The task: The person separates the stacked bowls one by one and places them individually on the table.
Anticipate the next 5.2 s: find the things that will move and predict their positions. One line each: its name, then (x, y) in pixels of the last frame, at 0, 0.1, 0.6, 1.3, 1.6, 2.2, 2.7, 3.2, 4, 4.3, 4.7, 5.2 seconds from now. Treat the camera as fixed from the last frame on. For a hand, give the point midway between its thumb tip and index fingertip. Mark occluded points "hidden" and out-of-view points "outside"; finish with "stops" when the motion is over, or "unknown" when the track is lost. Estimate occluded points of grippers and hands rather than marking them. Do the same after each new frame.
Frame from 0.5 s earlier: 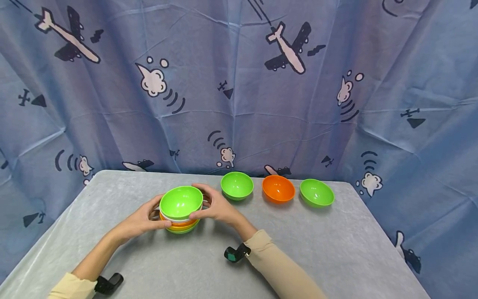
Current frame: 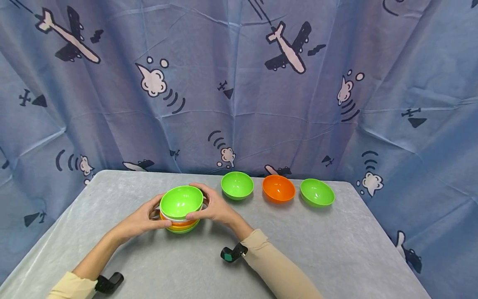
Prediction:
green plastic bowl: (181, 203) (182, 203) (182, 200) (197, 187) (210, 187) (233, 189) (250, 191) (274, 192) (334, 188) (355, 188) (361, 191) (358, 197)
right hand: (197, 199) (197, 199) (198, 196) (212, 185) (224, 185) (246, 187) (263, 190) (288, 191) (346, 190) (367, 189) (374, 191) (370, 198)

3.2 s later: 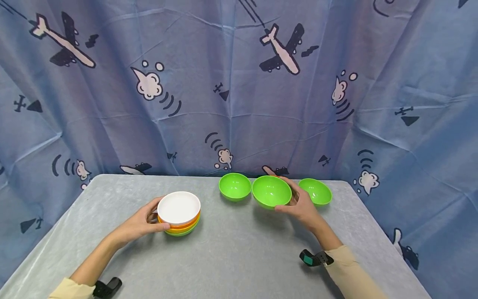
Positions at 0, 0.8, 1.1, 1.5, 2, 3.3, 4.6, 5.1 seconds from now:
green plastic bowl: (271, 192) (330, 187) (350, 186) (357, 189) (354, 196) (352, 200) stops
right hand: (285, 191) (342, 189) (363, 187) (370, 189) (367, 196) (367, 201) (355, 193) (330, 191)

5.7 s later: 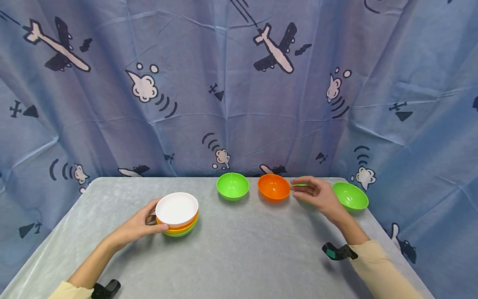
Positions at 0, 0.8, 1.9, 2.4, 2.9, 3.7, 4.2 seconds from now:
white plastic bowl: (177, 209) (177, 209) (177, 209) (176, 208) (177, 209) (178, 207) (186, 194)
right hand: (301, 188) (258, 191) (208, 197) (193, 202) (190, 205) (191, 203) (199, 190)

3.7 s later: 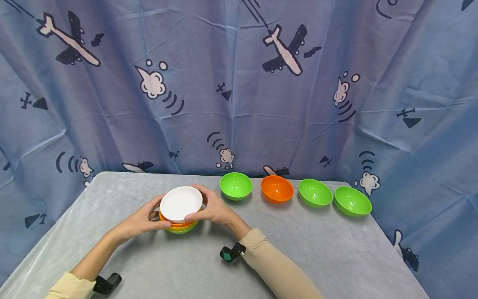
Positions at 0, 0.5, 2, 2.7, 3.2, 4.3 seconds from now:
white plastic bowl: (181, 204) (191, 192) (235, 196) (279, 202) (308, 212) (365, 232)
right hand: (195, 201) (204, 189) (248, 193) (291, 200) (321, 210) (377, 228)

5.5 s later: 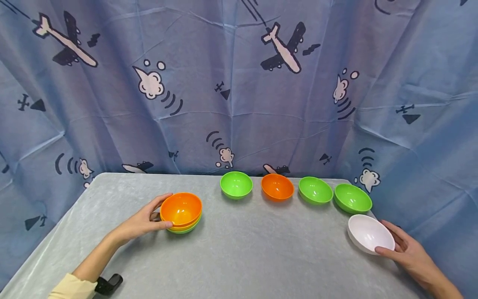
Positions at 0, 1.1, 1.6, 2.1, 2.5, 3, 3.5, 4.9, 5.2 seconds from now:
right hand: (384, 231) (381, 202) (356, 194) (329, 188) (308, 185) (283, 186) (260, 189) (209, 202) (202, 204)

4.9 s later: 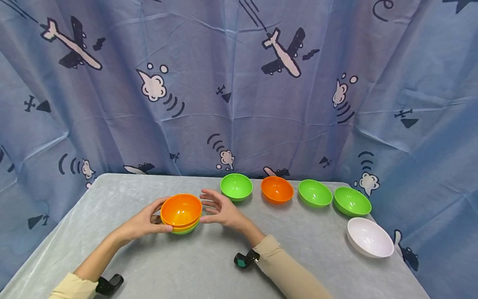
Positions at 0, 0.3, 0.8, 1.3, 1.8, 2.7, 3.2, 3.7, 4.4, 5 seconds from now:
orange plastic bowl: (181, 211) (181, 211) (181, 211) (181, 211) (181, 210) (185, 201) (195, 194) (212, 195) (250, 203) (274, 216)
right hand: (209, 203) (202, 205) (197, 207) (195, 208) (195, 208) (199, 197) (210, 192) (225, 191) (262, 200) (287, 214)

